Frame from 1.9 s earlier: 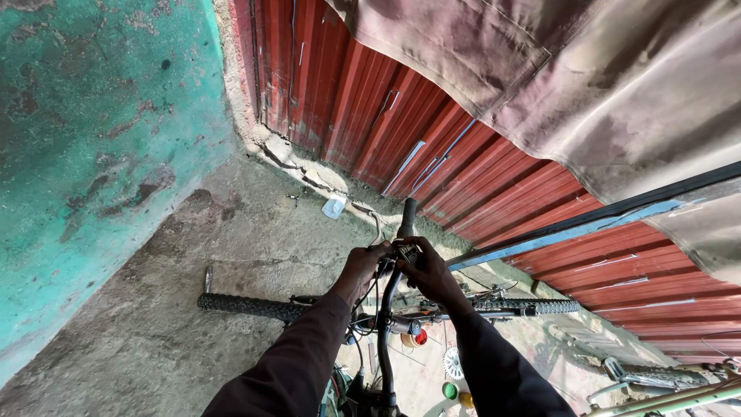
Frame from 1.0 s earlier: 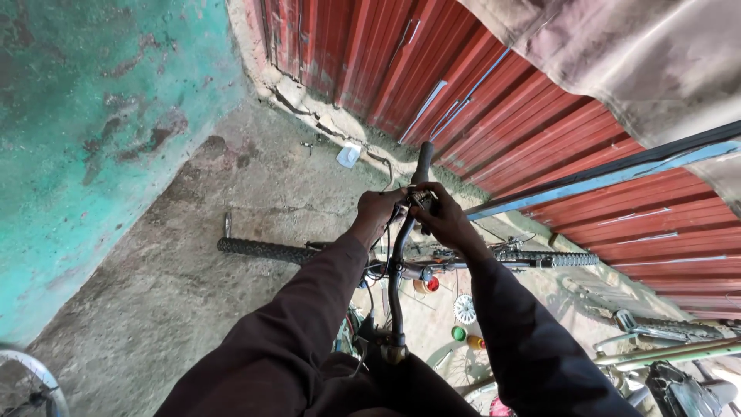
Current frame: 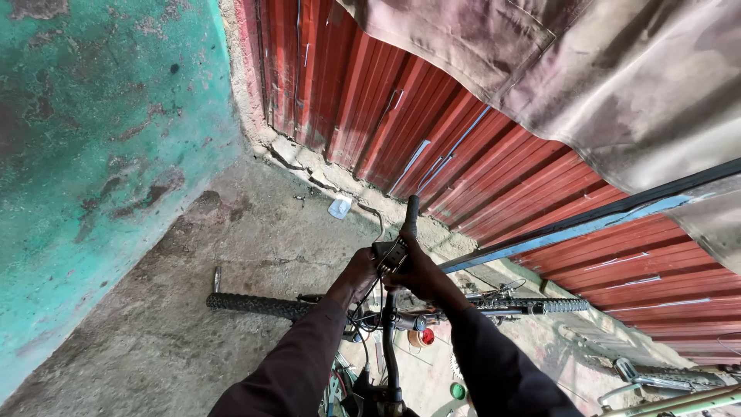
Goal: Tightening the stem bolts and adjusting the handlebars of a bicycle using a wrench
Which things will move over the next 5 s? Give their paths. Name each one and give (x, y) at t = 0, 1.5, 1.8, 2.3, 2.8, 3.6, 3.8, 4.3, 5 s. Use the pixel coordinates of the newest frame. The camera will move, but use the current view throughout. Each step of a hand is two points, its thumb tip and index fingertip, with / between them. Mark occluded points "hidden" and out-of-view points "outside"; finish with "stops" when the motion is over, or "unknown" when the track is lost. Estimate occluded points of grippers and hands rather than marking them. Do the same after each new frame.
folding hex key multi-tool: (393, 255) (399, 213) (402, 215) (403, 212) (406, 213) (417, 237) (419, 237) (416, 239) (410, 252)
left hand: (399, 260)/(399, 258) (389, 241)/(392, 246) (394, 241)/(391, 246) (403, 242)/(401, 246) stops
right hand: (389, 284)/(405, 232) (382, 217)/(394, 224) (384, 219)/(399, 223) (386, 210)/(398, 223) (389, 206)/(397, 222) (426, 214)/(431, 226) (422, 216)/(418, 228) (408, 252)/(418, 233) (395, 260)/(419, 263)

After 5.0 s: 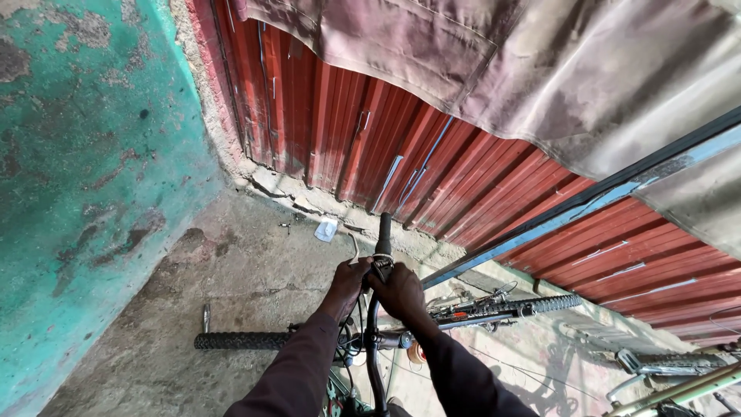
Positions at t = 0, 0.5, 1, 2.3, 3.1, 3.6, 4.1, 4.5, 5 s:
folding hex key multi-tool: (382, 268) (372, 263) (366, 266) (362, 253) (367, 254) (371, 254) (373, 252) (376, 249) (375, 237)
left hand: (374, 256)/(372, 268) (342, 260)/(355, 270) (361, 281)/(340, 266) (348, 225)/(361, 242) (346, 230)/(357, 238) (378, 233)/(377, 238) (400, 242)/(395, 247) (405, 240)/(398, 243) (399, 239)/(381, 239)
right hand: (368, 277)/(393, 278) (355, 252)/(358, 270) (384, 247)/(349, 262) (373, 307)/(374, 321) stops

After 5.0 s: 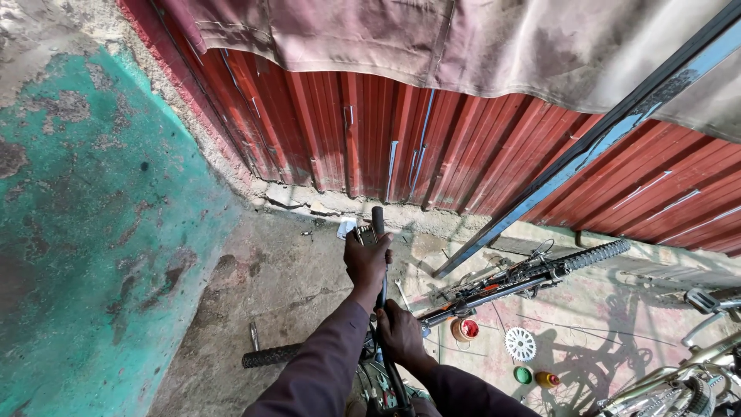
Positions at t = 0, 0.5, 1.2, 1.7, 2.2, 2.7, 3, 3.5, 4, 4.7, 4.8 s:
folding hex key multi-tool: (366, 236) (374, 232) (383, 237) (315, 227) (368, 302) (372, 324) (371, 326) (367, 321) (356, 327) (333, 344) (338, 342)
black mountain bicycle: (402, 328) (401, 327) (403, 329) (398, 321) (414, 320) (432, 339) (426, 342) (428, 342) (424, 343) (427, 350) (426, 350)
left hand: (390, 234)/(372, 238) (388, 242)/(382, 237) (394, 253)/(386, 251) (332, 233)/(326, 239) (378, 291)/(368, 303) (387, 319)/(374, 326) (383, 327)/(354, 320) (391, 331)/(361, 316) (381, 327)/(349, 327) (362, 324)/(320, 344) (367, 321)/(323, 340)
right hand: (377, 308)/(387, 318) (378, 308)/(383, 317) (376, 310)/(383, 318) (375, 298)/(381, 309) (378, 289)/(376, 296) (393, 323)/(387, 326) (407, 271)/(403, 272) (397, 273)/(365, 266) (398, 281)/(367, 265) (392, 269)/(364, 269) (389, 266)/(371, 266)

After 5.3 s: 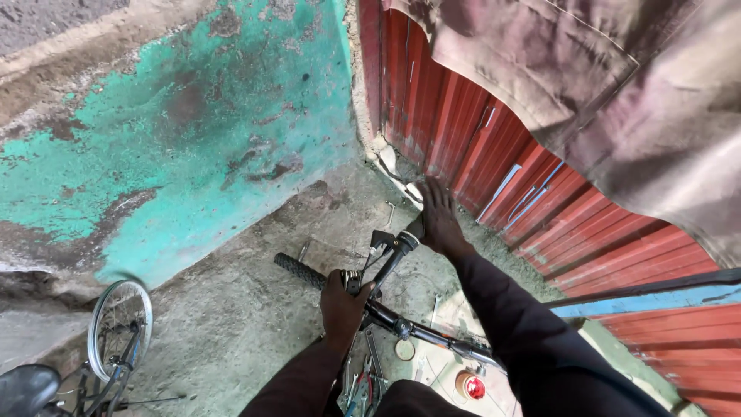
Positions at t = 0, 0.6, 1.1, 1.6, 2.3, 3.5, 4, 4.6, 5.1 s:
folding hex key multi-tool: (351, 281) (350, 279) (350, 281) (350, 285) (347, 267) (409, 277) (407, 286) (404, 279) (407, 280)
left hand: (371, 283)/(342, 272) (370, 274)/(348, 273) (366, 281)/(349, 281) (367, 283)/(353, 287) (365, 265)/(347, 267) (397, 256)/(398, 247) (399, 252)/(402, 250) (396, 261)/(403, 252) (399, 261)/(403, 253)
right hand: (410, 239)/(407, 189) (433, 232)/(438, 231) (412, 230)/(404, 235) (405, 224)/(398, 233) (429, 235)/(422, 249) (421, 271)/(408, 273) (398, 289)/(400, 283) (398, 278)/(395, 280) (414, 271)/(404, 275)

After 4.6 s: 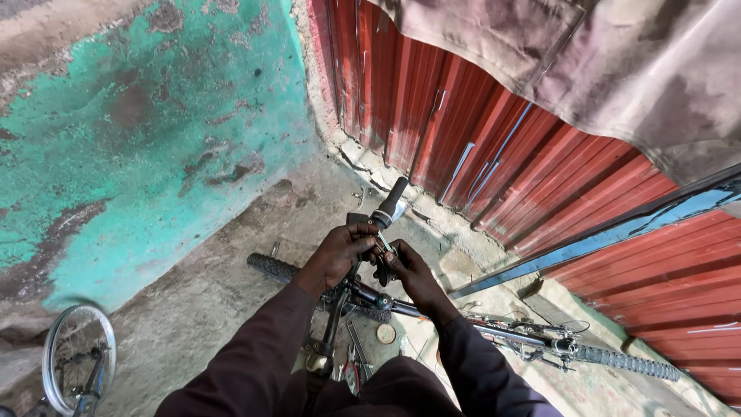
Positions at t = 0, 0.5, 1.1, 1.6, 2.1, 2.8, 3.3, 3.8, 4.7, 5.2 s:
folding hex key multi-tool: (383, 255) (386, 255) (391, 259) (393, 270) (401, 269) (423, 286) (412, 280) (409, 266) (433, 261) (435, 261)
left hand: (374, 240)/(379, 232) (376, 239)/(380, 232) (382, 244)/(380, 241) (385, 252)/(383, 251) (386, 243)/(384, 246) (388, 222)/(375, 219) (385, 219)/(373, 215) (384, 218)/(381, 219) (406, 232)/(408, 233) (431, 265)/(424, 255)
right hand: (378, 253)/(375, 256) (393, 245)/(383, 250) (387, 251)/(390, 256) (391, 254)/(392, 259) (381, 273)/(385, 265) (421, 269)/(422, 276) (420, 261)/(408, 260) (415, 244)/(404, 243) (452, 239)/(428, 230) (454, 241)/(426, 228)

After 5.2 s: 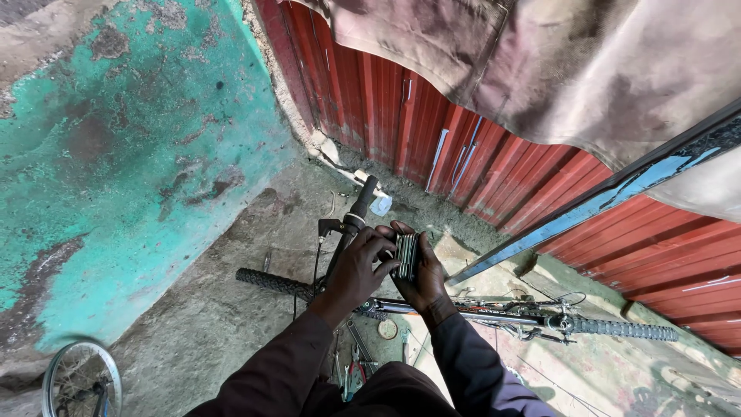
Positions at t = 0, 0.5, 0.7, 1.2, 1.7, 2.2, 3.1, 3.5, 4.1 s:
folding hex key multi-tool: (405, 256) (397, 261) (393, 263) (395, 254) (398, 260) (397, 261) (394, 264) (377, 267) (369, 241)
left hand: (400, 261)/(392, 251) (374, 249)/(372, 248) (370, 240)/(370, 240) (376, 237)/(381, 244) (380, 245)/(381, 244) (380, 248)/(381, 245) (383, 251)/(381, 251) (353, 242)/(352, 243) (358, 231)/(352, 213)
right hand: (423, 232)/(394, 223) (407, 238)/(383, 231) (400, 240)/(380, 237) (395, 243)/(388, 241) (382, 255)/(385, 257) (384, 254)/(384, 260) (383, 257)/(386, 262) (370, 268)/(367, 261) (366, 247)/(365, 230)

